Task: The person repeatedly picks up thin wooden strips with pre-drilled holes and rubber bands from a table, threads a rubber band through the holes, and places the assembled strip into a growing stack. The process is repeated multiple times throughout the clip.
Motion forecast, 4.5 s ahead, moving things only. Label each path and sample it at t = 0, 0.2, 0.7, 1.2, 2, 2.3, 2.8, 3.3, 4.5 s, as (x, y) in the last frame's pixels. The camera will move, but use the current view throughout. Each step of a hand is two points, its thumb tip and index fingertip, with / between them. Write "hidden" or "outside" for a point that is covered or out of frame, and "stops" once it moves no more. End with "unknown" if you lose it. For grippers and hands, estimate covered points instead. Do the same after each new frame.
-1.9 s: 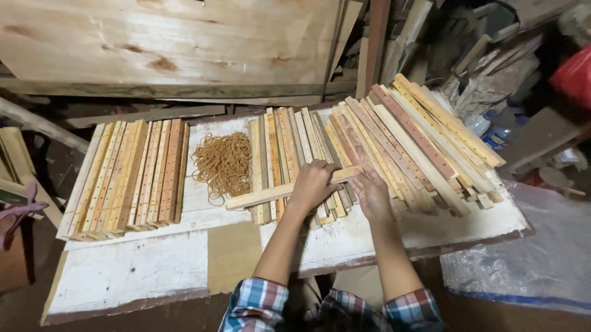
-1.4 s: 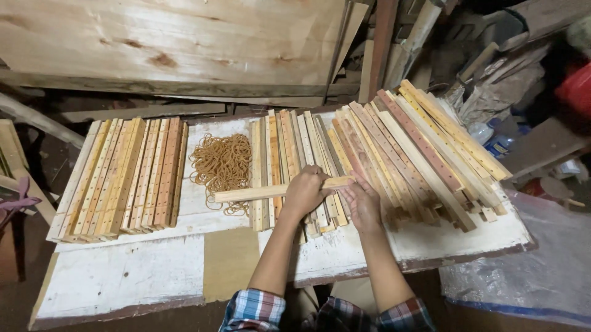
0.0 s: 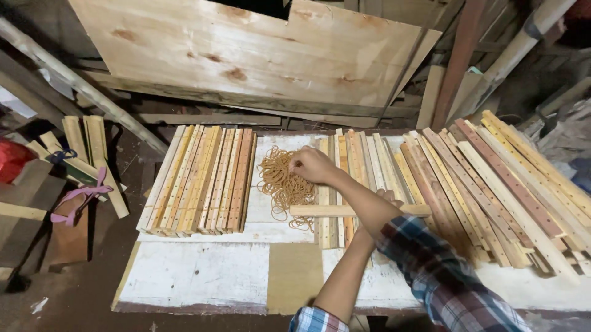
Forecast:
pale drilled wooden strip bundle: (360, 211) (358, 210) (349, 208) (353, 207) (346, 201) (366, 166) (393, 169) (390, 168) (387, 179)
tan rubber band: hidden (302, 148) (423, 178) (406, 199) hidden hidden hidden hidden hidden
left hand: (402, 215)/(395, 205) (401, 215)/(394, 204) (395, 217)/(394, 206) (401, 207)/(396, 196) (399, 217)/(396, 206) (403, 211)/(424, 192) (400, 224)/(391, 209) (402, 225)/(389, 209) (394, 231)/(383, 219)
right hand: (294, 171)/(291, 171) (304, 153)/(300, 146) (425, 173)/(424, 174) (402, 194)/(405, 190) (418, 211)/(414, 201) (421, 218)/(412, 207) (404, 250)/(402, 237) (400, 239)/(394, 239) (396, 258)/(396, 268)

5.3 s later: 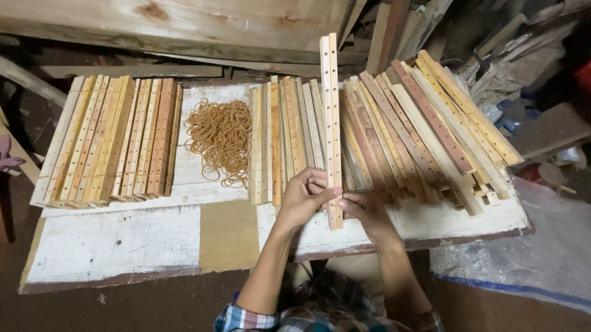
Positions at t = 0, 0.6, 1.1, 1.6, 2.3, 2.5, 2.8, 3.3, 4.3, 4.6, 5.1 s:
pale drilled wooden strip bundle: (331, 132) (336, 143) (343, 182) (332, 191) (286, 181) (284, 182) (284, 185) (284, 182) stops
tan rubber band: hidden hidden hidden hidden hidden hidden hidden hidden (236, 116) (322, 131) (381, 202)
left hand: (339, 192)/(330, 180) (335, 200)/(327, 188) (343, 206)/(337, 189) (328, 199)/(326, 185) (326, 184)/(323, 164) (332, 180)/(329, 167) (332, 181)/(330, 170) (332, 179)/(326, 169) (327, 174)/(326, 170) (330, 180)/(328, 165) (382, 206)/(383, 205)
right hand: (338, 201)/(339, 200) (328, 215)/(331, 224) (349, 165)/(402, 135) (370, 162)/(399, 137) (343, 171)/(351, 155) (344, 175)/(353, 150) (347, 174)/(353, 157) (310, 148)/(300, 139) (236, 116)/(233, 112) (325, 124)/(321, 121) (399, 184)/(398, 189)

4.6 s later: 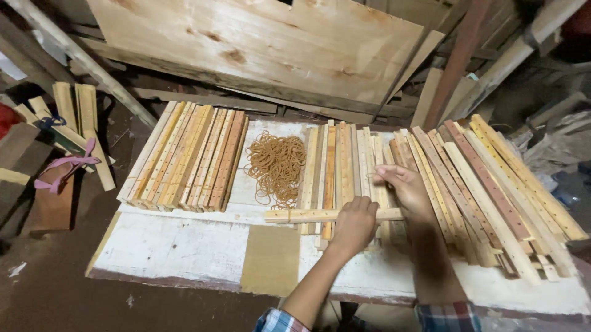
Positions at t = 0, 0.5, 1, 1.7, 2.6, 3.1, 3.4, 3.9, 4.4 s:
pale drilled wooden strip bundle: (335, 215) (336, 214) (340, 217) (351, 213) (384, 161) (419, 187) (410, 187) (413, 198) (385, 183)
tan rubber band: (289, 216) (291, 215) (293, 217) (297, 225) (360, 106) (426, 119) (417, 117) (423, 127) (376, 124)
tan rubber band: (374, 176) (426, 254) (407, 218) hidden (409, 230) (405, 256) (398, 258) hidden hidden
left hand: (374, 224)/(374, 208) (428, 258)/(430, 258) (384, 224)/(379, 212) (390, 208)/(388, 192) (406, 212)/(401, 194) (415, 233)/(407, 233) (396, 231)/(397, 215) (400, 240)/(401, 225) (403, 234)/(376, 225)
right hand: (377, 170)/(374, 166) (445, 240)/(445, 244) (400, 221)/(410, 208) (436, 247)/(428, 242) (412, 240)/(409, 223) (407, 251)/(405, 231) (401, 245)/(386, 244) (390, 261)/(382, 267) (382, 255)/(380, 238)

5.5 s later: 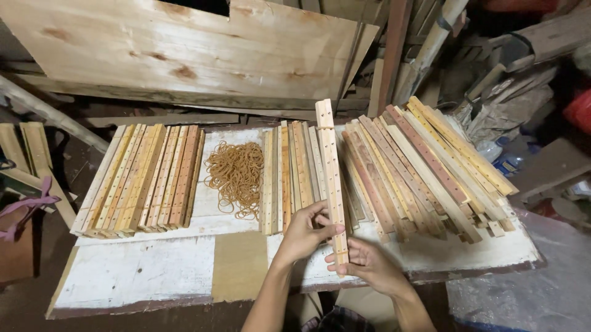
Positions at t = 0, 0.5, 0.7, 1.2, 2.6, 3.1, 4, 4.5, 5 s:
pale drilled wooden strip bundle: (333, 189) (325, 201) (326, 199) (323, 202) (187, 169) (160, 169) (157, 173) stops
tan rubber band: (326, 128) (315, 140) (318, 139) (314, 140) (184, 130) hidden hidden hidden hidden
tan rubber band: (341, 252) (332, 261) (332, 260) (331, 261) hidden hidden hidden hidden hidden
left hand: (343, 229)/(333, 201) (328, 146)/(304, 124) (328, 152)/(310, 138) (323, 151)/(299, 132) (183, 196)/(179, 192) (149, 199)/(146, 196) (157, 197)/(150, 187) (338, 215)/(341, 210) (348, 218)/(350, 214)
right hand: (333, 267)/(329, 237) (328, 276)/(323, 258) (325, 274)/(322, 259) (324, 276)/(319, 258) (174, 219)/(188, 190) (145, 212)/(164, 187) (159, 206)/(159, 182) (341, 227)/(335, 218) (352, 229)/(354, 215)

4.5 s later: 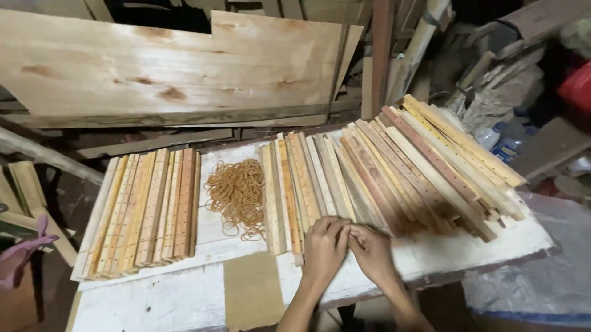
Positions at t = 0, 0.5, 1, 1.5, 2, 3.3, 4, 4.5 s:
left hand: (346, 227)/(349, 221) (356, 227)/(358, 223) (357, 238)/(355, 219) (357, 231)/(346, 212) (356, 235)/(348, 217) (347, 245)/(355, 220) (355, 227)/(347, 214) (297, 234)/(285, 212)
right hand: (350, 237)/(343, 228) (361, 237)/(361, 222) (365, 235)/(365, 216) (353, 229)/(350, 213) (354, 227)/(354, 210) (359, 229)/(362, 210) (363, 226)/(365, 210) (347, 234)/(353, 212)

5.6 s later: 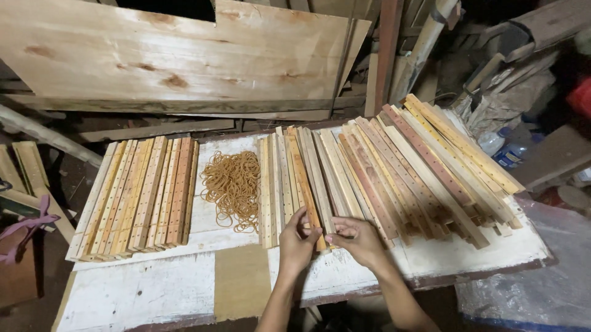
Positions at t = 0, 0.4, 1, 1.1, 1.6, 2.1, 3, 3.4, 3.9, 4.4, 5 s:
orange and pale wooden strip bundle: (309, 189) (306, 187) (304, 188) (305, 188) (335, 191) (333, 202) (324, 206) (329, 206) (326, 210) stops
left hand: (321, 229)/(307, 205) (318, 223)/(307, 206) (319, 228)/(300, 202) (319, 232)/(302, 204) (287, 244)/(291, 215) (278, 241)/(286, 217) (313, 220)/(311, 204) (317, 218)/(315, 204) (312, 222)/(310, 208) (314, 222)/(313, 206) (314, 227)/(310, 212)
right hand: (328, 240)/(331, 218) (320, 241)/(326, 218) (315, 243)/(322, 217) (316, 244)/(319, 216) (349, 177)/(358, 157) (366, 183)/(390, 156) (375, 187)/(397, 169) (381, 189)/(405, 171) (378, 193)/(405, 172) (379, 196)/(404, 173) (382, 201)/(402, 182)

